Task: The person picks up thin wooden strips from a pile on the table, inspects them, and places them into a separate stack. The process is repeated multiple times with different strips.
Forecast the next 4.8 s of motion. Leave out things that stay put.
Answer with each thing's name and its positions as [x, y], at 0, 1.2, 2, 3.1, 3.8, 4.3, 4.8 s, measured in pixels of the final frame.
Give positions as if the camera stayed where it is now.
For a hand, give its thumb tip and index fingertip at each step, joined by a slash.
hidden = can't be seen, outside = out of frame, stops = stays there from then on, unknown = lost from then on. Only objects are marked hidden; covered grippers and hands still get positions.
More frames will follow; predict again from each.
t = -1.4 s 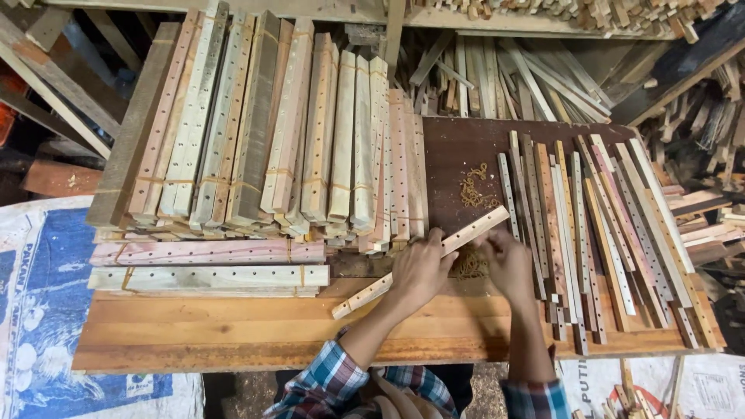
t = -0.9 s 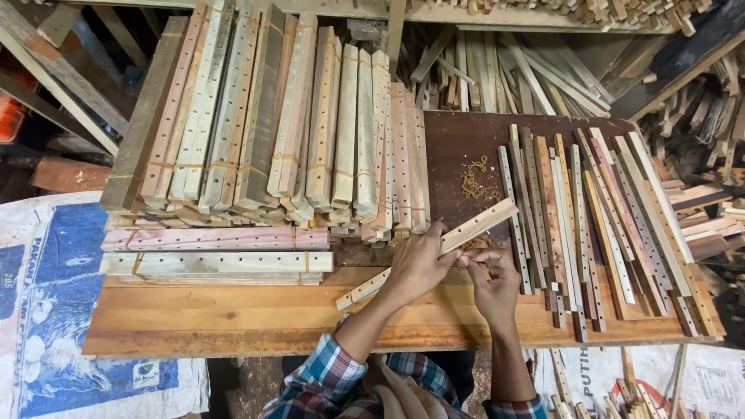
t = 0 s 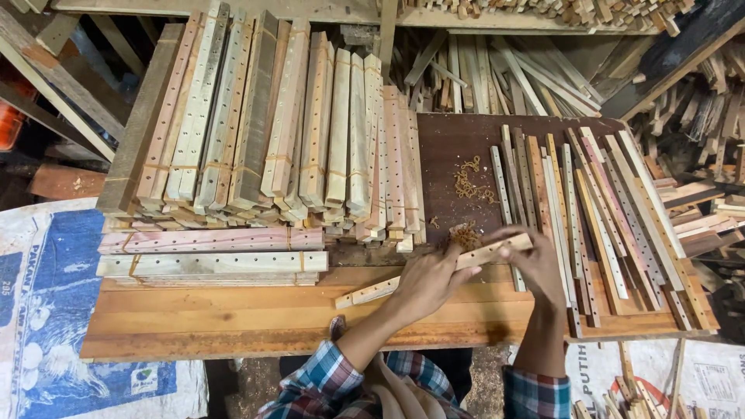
tan and olive drilled wooden strip bundle: [434, 271] [434, 268] [214, 92] [203, 94] stops
pale cream wooden strip bundle: hidden hidden hidden hidden [633, 201] [612, 208] [620, 212]
left hand: [471, 274]/[461, 261] [449, 297]/[448, 273] [197, 88]/[218, 68] [552, 261]/[555, 233] [594, 277]/[584, 248] [585, 276]/[575, 247] [579, 275]/[572, 248]
right hand: [498, 253]/[499, 242] [520, 298]/[515, 265] [173, 162]/[176, 131] [608, 262]/[614, 259] [631, 232]/[654, 228] [615, 231]/[622, 228] [620, 232]/[629, 228]

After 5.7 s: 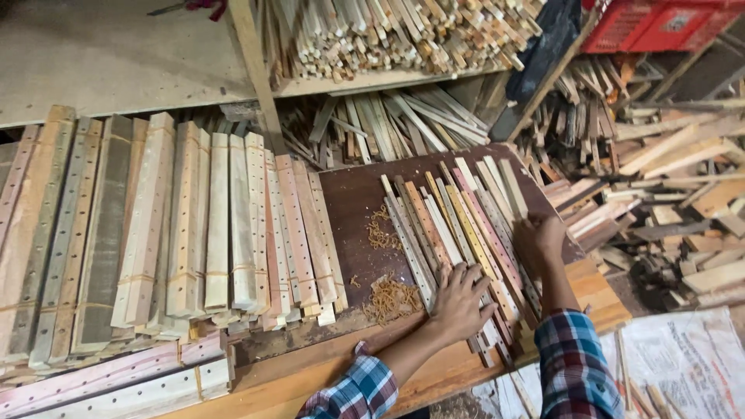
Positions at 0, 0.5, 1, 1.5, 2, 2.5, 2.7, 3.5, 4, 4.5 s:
pale cream wooden strip bundle: [516, 221] [515, 216] [498, 235] [353, 335] [334, 367] [326, 361] [323, 355] [317, 350] [325, 372] [328, 374]
left hand: [497, 305]/[488, 278] [500, 308]/[490, 279] [481, 268]/[462, 241] [367, 346]/[372, 322] [355, 380]/[358, 359] [367, 356]/[357, 343] [360, 345]/[348, 327] [349, 347]/[342, 324] [362, 369]/[351, 353] [366, 359]/[355, 350]
right hand: [521, 218]/[525, 215] [511, 230]/[524, 238] [496, 252]/[492, 252] [446, 301]/[443, 289] [421, 315]/[410, 306] [409, 286]/[405, 282] [403, 279]/[406, 274] [409, 317]/[405, 335] [385, 324]/[383, 315] [424, 326]/[409, 317]

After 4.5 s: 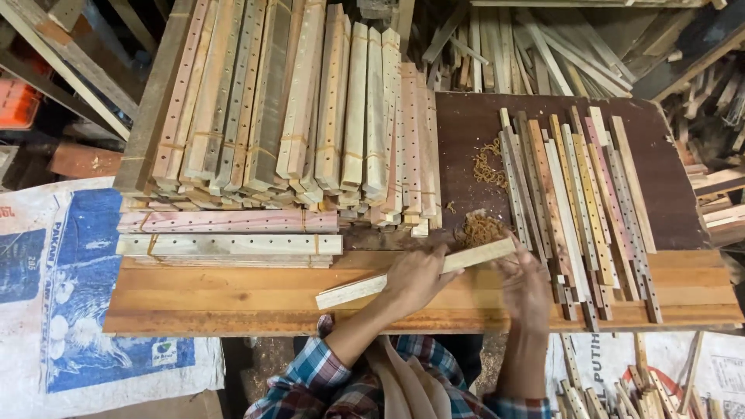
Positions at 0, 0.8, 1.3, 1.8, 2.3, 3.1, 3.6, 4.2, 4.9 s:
pale cream wooden strip bundle: [417, 274] [549, 212] [462, 216] [447, 225] [447, 225] [442, 224] [439, 226] [439, 228] [442, 233]
left hand: [457, 270]/[445, 260] [556, 246]/[534, 237] [479, 226]/[478, 206] [468, 233]/[466, 210] [466, 227]/[464, 209] [464, 229]/[460, 209] [463, 229]/[458, 210] [462, 231]/[458, 212] [474, 236]/[464, 225]
right hand: [525, 255]/[507, 245] [587, 294]/[576, 296] [510, 233]/[513, 227] [533, 186]/[531, 175] [492, 237]/[495, 232] [489, 240]/[492, 237] [491, 242]/[494, 237] [495, 234]/[498, 220] [545, 204]/[553, 200]

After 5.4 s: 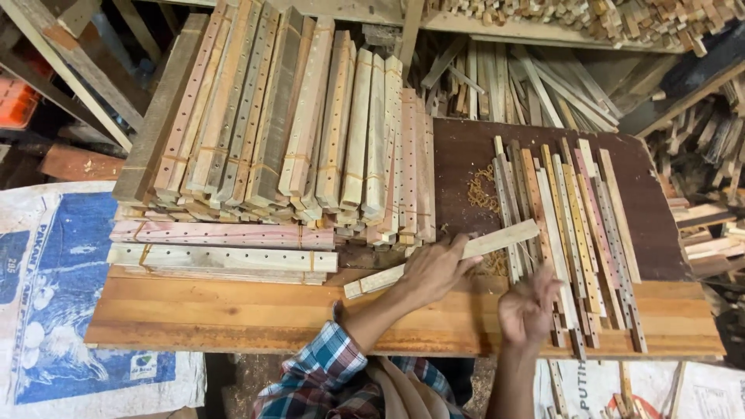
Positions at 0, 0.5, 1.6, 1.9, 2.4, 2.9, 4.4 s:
pale cream wooden strip bundle: [442, 260] [443, 292] [202, 86] [210, 81] [195, 89] stops
reddish brown drilled wooden strip bundle: hidden hidden hidden hidden [558, 233] [563, 232] [543, 225]
left hand: [475, 260]/[464, 249] [480, 301]/[475, 274] [207, 74]/[208, 38] [217, 95]/[225, 62] [448, 247]/[463, 205] [519, 281]/[532, 256] [518, 257]/[524, 237]
right hand: [561, 277]/[550, 272] [526, 274]/[519, 272] [159, 152]/[153, 140] [163, 199]/[159, 162] [474, 254]/[483, 249] [551, 282]/[559, 275] [520, 278]/[539, 267]

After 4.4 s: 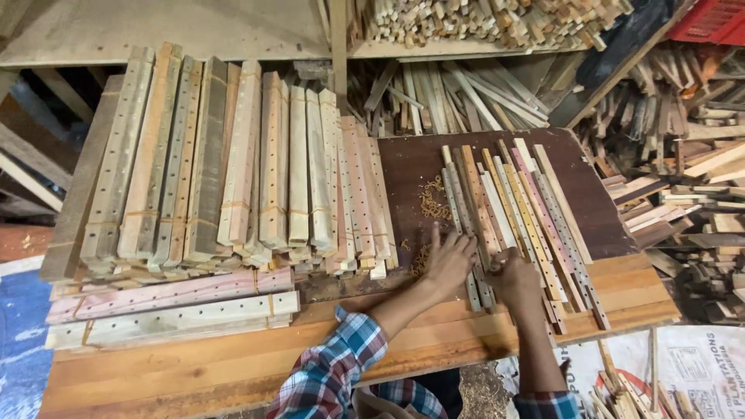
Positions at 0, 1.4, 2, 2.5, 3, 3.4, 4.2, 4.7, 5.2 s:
reddish brown drilled wooden strip bundle: [487, 227] [390, 294] [375, 294] [377, 285] [377, 287] [374, 296] [393, 312] [493, 285] [436, 245]
left hand: [475, 259]/[478, 239] [388, 314]/[393, 299] [421, 294]/[411, 280] [420, 275]/[418, 260] [418, 277]/[420, 267] [426, 288]/[423, 274] [436, 293]/[440, 269] [508, 321]/[499, 324] [440, 211]/[448, 207]
right hand: [481, 279]/[497, 265] [482, 248]/[473, 235] [459, 252]/[462, 243] [439, 262]/[442, 257] [453, 266]/[452, 280] [468, 265]/[466, 247] [475, 275]/[464, 260] [577, 306]/[576, 314] [419, 326]/[421, 307]

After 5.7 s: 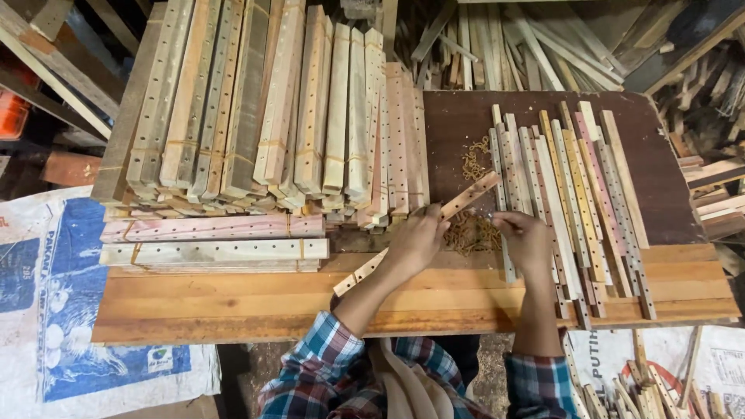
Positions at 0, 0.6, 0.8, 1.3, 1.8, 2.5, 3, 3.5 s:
left hand: [450, 232]/[441, 227] [446, 240]/[441, 233] [447, 241]/[441, 236] [450, 242]/[440, 240] [446, 239]/[437, 237] [452, 241]/[439, 224] [449, 249]/[441, 228] [456, 228]/[445, 232]
right hand: [497, 224]/[494, 217] [485, 226]/[486, 220] [491, 217]/[489, 211] [504, 209]/[501, 208] [516, 212]/[513, 191] [486, 226]/[487, 209] [528, 199]/[522, 205] [514, 251]/[515, 253]

